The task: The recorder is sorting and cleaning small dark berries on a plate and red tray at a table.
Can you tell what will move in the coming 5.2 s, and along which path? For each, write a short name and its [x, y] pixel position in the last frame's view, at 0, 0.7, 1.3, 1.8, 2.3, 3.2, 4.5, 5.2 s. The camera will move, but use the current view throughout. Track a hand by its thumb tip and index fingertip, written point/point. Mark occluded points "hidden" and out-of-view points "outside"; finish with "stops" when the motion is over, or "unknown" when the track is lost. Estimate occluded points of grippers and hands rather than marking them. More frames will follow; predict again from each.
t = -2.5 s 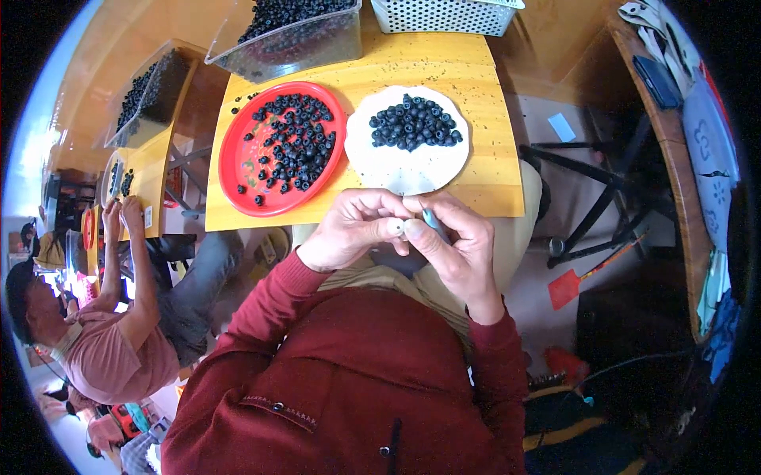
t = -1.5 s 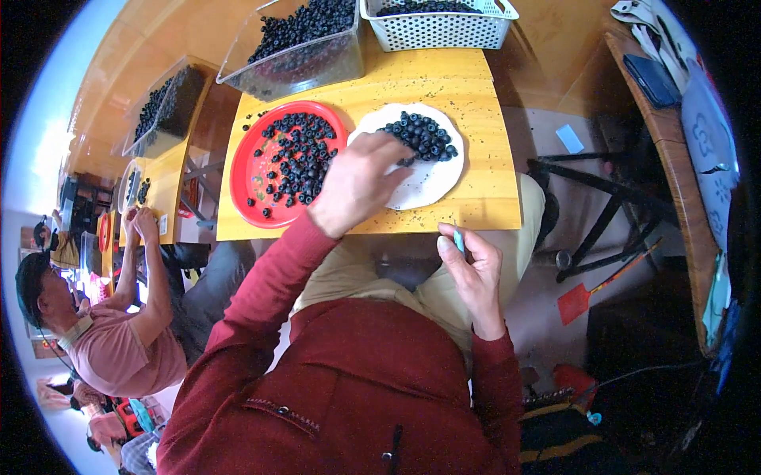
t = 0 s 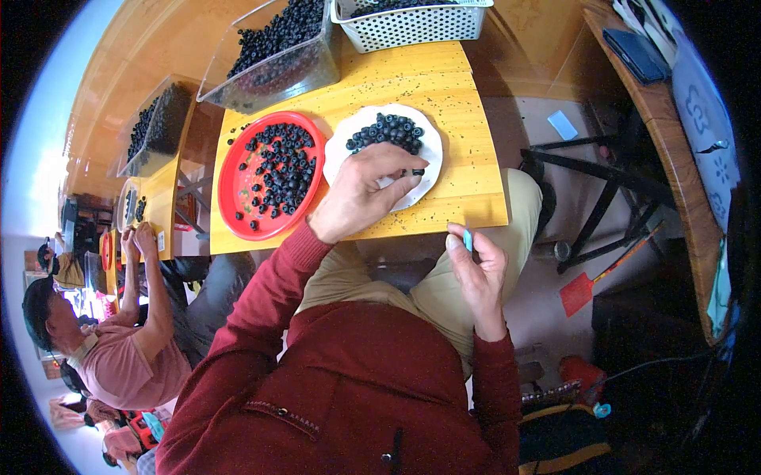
small teal-handled knife: [467, 240] [424, 219] [426, 216] [428, 213] [395, 222] [437, 209] [460, 224] [419, 210]
small dark berry: [417, 172] [393, 205] [388, 213] [386, 211] [383, 208] [356, 206] hidden hidden
small dark berry: hidden hidden hidden hidden hidden hidden [405, 180] [383, 194]
left hand: [413, 185]/[421, 168] [373, 204]/[389, 197] [370, 213]/[382, 204] [369, 212]/[379, 202] [364, 208]/[376, 199] [346, 214]/[348, 203] [397, 190]/[408, 174] [365, 195]/[374, 183]
right hand: [449, 241]/[446, 233] [397, 212]/[397, 199] [396, 214]/[393, 209] [403, 210]/[402, 202] [392, 227]/[395, 206] [434, 214]/[434, 199] [458, 233]/[456, 219] [404, 216]/[408, 196]

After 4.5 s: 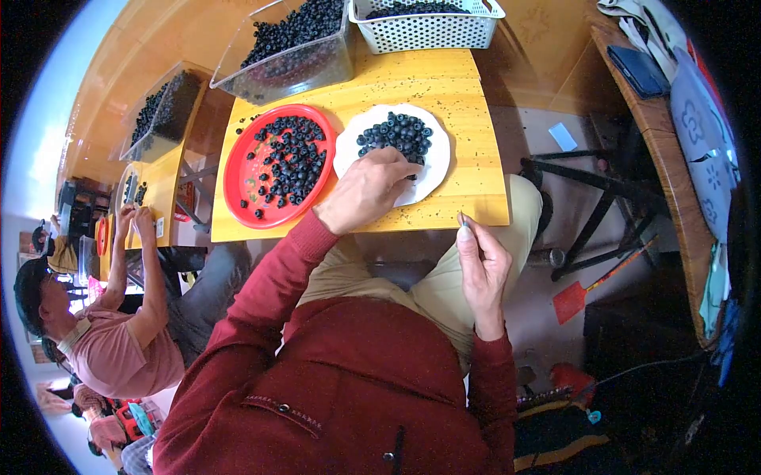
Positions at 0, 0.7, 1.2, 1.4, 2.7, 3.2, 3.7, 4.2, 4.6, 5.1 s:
small teal-handled knife: [464, 222] [427, 204] [417, 201] [416, 202] [403, 214] [411, 214] [413, 217] [402, 220] [403, 223] [410, 226]
small dark berry: [413, 177] [393, 187] [388, 205] [380, 202] [385, 209] [389, 210] [391, 209] [393, 205] [391, 210] [393, 215]
left hand: [405, 186]/[416, 172] [376, 187]/[385, 176] [370, 203]/[381, 192] [360, 204]/[371, 192] [368, 210]/[380, 202] [376, 212]/[388, 202] [376, 211]/[387, 199] [379, 208]/[386, 198] [376, 211]/[385, 201] [379, 216]/[388, 207]
right hand: [462, 230]/[460, 218] [413, 209]/[417, 191] [397, 207]/[393, 200] [399, 205]/[400, 195] [386, 216]/[391, 200] [394, 214]/[389, 204] [394, 217]/[397, 203] [396, 225]/[401, 205] [399, 228]/[402, 209] [404, 234]/[410, 209]

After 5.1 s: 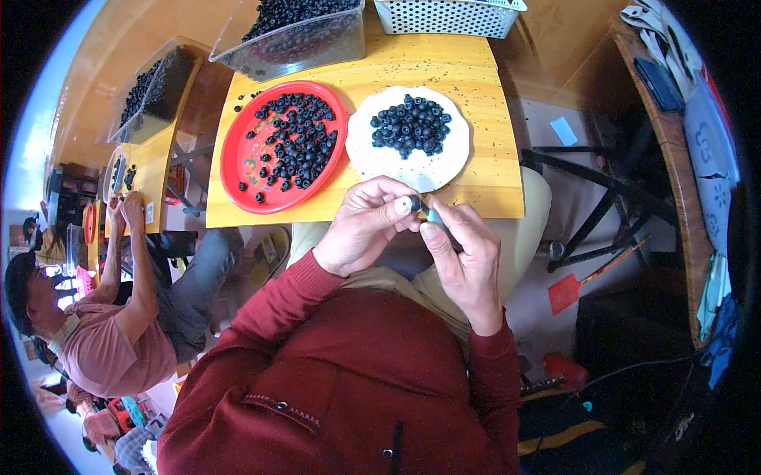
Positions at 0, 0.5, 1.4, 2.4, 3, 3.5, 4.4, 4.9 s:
small teal-handled knife: [433, 216] [433, 221] [457, 206] [464, 226] [467, 211] [450, 195] [437, 202] [407, 205]
small dark berry: [415, 203] [419, 206] [392, 196] hidden hidden hidden hidden hidden
small dark berry: hidden hidden hidden hidden [410, 166] [417, 189] [399, 190] [392, 193]
left hand: [400, 204]/[409, 195] [404, 205]/[412, 194] [383, 199]/[386, 190] [407, 161]/[399, 153] [406, 175]/[405, 165] [413, 197]/[411, 185] [392, 199]/[392, 187] [386, 200]/[373, 190]
right hand: [427, 224]/[432, 198] [427, 229]/[434, 200] [450, 212]/[453, 192] [458, 232]/[460, 215] [462, 220]/[460, 207] [424, 190]/[424, 183] [414, 201]/[413, 193] [401, 209]/[404, 197]

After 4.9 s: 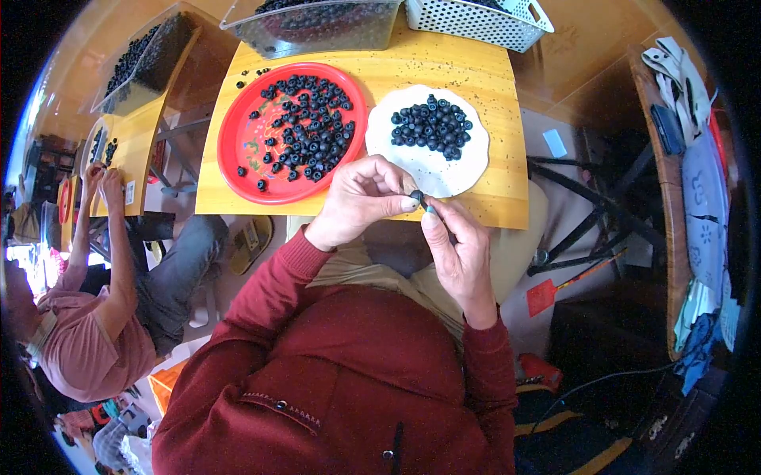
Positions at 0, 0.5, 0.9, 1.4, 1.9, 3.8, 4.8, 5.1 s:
small teal-handled knife: [430, 210] [441, 212] [459, 215] [459, 217] [470, 231] [457, 204] [457, 213] [457, 216]
small dark berry: [416, 196] [413, 219] [416, 208] [343, 159] hidden hidden hidden hidden
left hand: [409, 203]/[397, 192] [407, 227]/[374, 205] [409, 215]/[379, 200] [340, 165]/[331, 162] [411, 161]/[418, 142] [427, 186]/[436, 176] [428, 193]/[439, 187] [428, 197]/[438, 191]
right hand: [426, 215]/[425, 201] [442, 214]/[438, 201] [457, 220]/[450, 208] [458, 224]/[451, 212] [471, 236]/[463, 223] [458, 211]/[454, 195] [459, 220]/[457, 199] [459, 224]/[458, 203]

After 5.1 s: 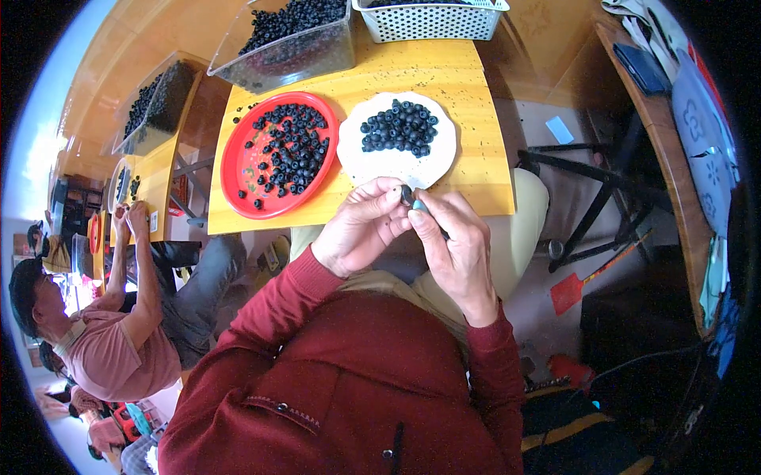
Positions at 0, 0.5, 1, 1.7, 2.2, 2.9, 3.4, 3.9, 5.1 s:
small teal-handled knife: [417, 205] [476, 193] [426, 208] [437, 219] [451, 229] [451, 221] [465, 203] [446, 227] [463, 242]
small dark berry: [405, 191] [400, 213] [394, 208] hidden hidden hidden hidden hidden hidden
small dark berry: hidden hidden hidden hidden hidden [397, 163] [391, 172] [392, 196] [400, 203]
left hand: [389, 192]/[398, 185] [383, 215]/[396, 208] [378, 209]/[389, 198] [353, 169]/[350, 156] [396, 156]/[395, 141] [397, 172]/[399, 158] [388, 182]/[396, 168] [392, 202]/[392, 192] [395, 209]/[401, 195]
right hand: [418, 213]/[420, 193] [474, 197]/[473, 186] [424, 215]/[424, 201] [432, 228]/[435, 213] [447, 236]/[449, 223] [447, 229]/[445, 218] [469, 211]/[453, 212] [448, 226]/[439, 237] [463, 243]/[453, 253]

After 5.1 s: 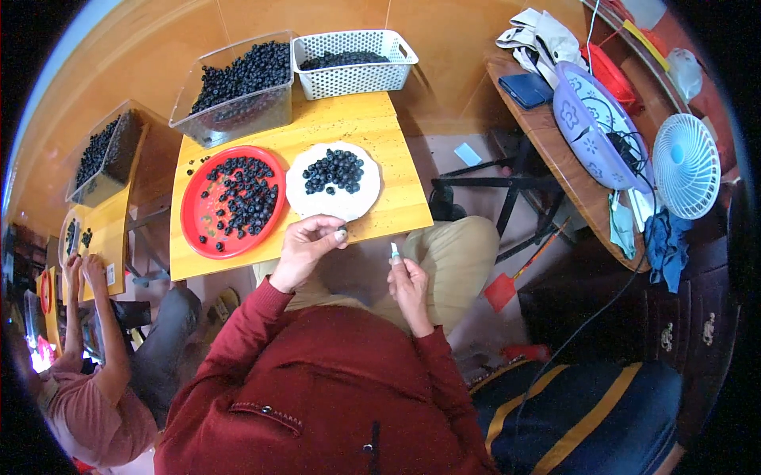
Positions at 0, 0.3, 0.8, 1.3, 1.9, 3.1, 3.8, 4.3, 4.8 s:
small teal-handled knife: [396, 258] [396, 255] [397, 248] [404, 251] [407, 241] [356, 228] [352, 242] [359, 247] [368, 244]
left hand: [339, 236]/[342, 224] [338, 240]/[341, 229] [338, 240]/[342, 229] [345, 238]/[350, 228] [347, 230]/[346, 216] [327, 238]/[320, 230] stops
right hand: [396, 258]/[389, 268] [396, 258]/[388, 263] [398, 250]/[392, 262] [404, 254]/[396, 263] [401, 246]/[396, 252] [352, 233]/[344, 234] [347, 248]/[350, 230] [355, 251]/[357, 235] [366, 250]/[367, 232]

